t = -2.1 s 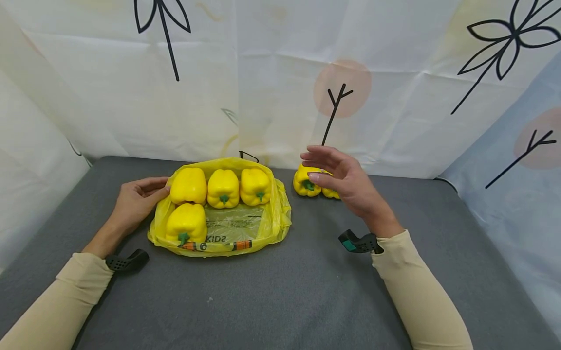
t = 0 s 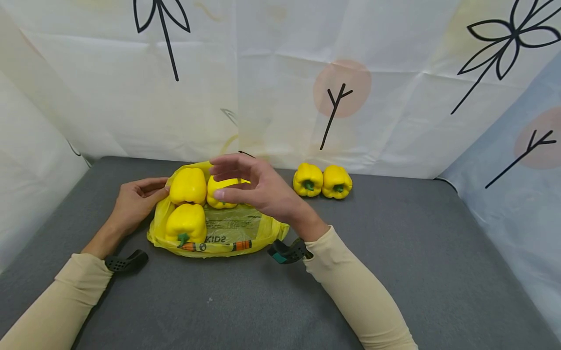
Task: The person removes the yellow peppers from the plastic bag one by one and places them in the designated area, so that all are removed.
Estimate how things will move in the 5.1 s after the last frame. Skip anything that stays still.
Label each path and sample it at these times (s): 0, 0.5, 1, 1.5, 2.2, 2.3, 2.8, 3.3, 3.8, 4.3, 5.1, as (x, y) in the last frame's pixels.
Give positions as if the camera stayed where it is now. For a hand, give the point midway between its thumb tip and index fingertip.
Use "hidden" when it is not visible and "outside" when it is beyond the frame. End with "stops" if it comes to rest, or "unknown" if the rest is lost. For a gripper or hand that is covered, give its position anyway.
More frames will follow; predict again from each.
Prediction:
right hand: (213, 179) (206, 186) (196, 197) (191, 207) (191, 212) (191, 212) (190, 215) (190, 216) (190, 218) (189, 220) (188, 223)

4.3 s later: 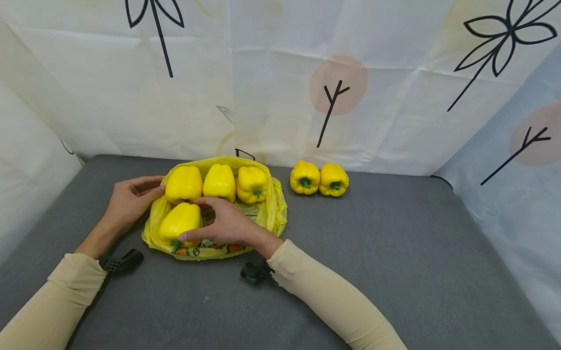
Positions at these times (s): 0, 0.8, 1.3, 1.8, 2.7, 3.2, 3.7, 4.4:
yellow bell pepper: (181, 225) (181, 224) (182, 220) (184, 212) (191, 201) (208, 199) (232, 197) (264, 192)
right hand: (185, 219) (183, 222) (184, 217) (186, 207) (195, 198) (212, 196) (236, 192) (267, 189)

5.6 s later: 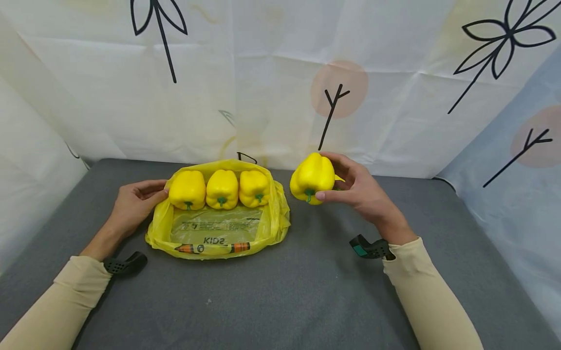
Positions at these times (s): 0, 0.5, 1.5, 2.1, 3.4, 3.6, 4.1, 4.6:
yellow bell pepper: (313, 178) (338, 166) (367, 165) (374, 170) (367, 186) stops
right hand: (317, 174) (343, 163) (372, 159) (380, 164) (371, 180) (371, 180) (370, 178) (368, 176)

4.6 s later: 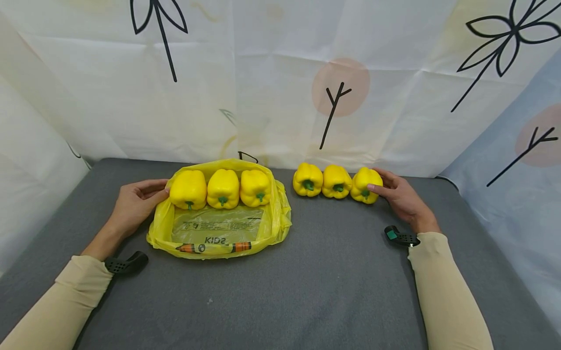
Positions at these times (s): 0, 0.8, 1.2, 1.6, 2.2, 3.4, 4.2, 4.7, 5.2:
right hand: (370, 175) (369, 176) (369, 176) (368, 176) (369, 175) (373, 174) (382, 166) (384, 162) (381, 157)

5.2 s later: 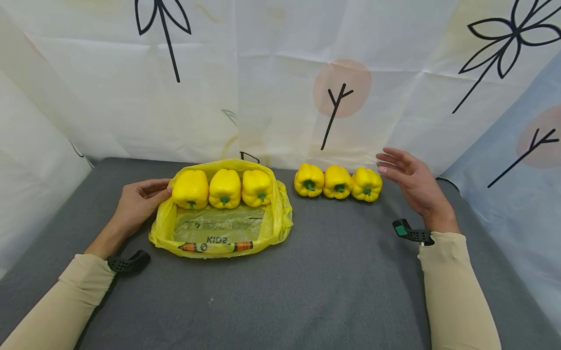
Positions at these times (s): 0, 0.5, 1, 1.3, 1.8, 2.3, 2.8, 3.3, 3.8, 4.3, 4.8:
right hand: (382, 158) (373, 156) (358, 156) (347, 155) (327, 156) (308, 156) (294, 155) (279, 156) (267, 153) (262, 159) (255, 169)

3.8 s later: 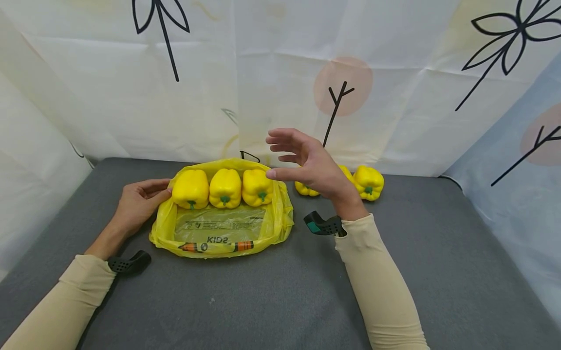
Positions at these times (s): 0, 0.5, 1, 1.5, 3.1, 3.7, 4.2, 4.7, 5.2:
right hand: (267, 152) (262, 158) (256, 168) (254, 172) (254, 179) (252, 181) (251, 183) (251, 182) (253, 177)

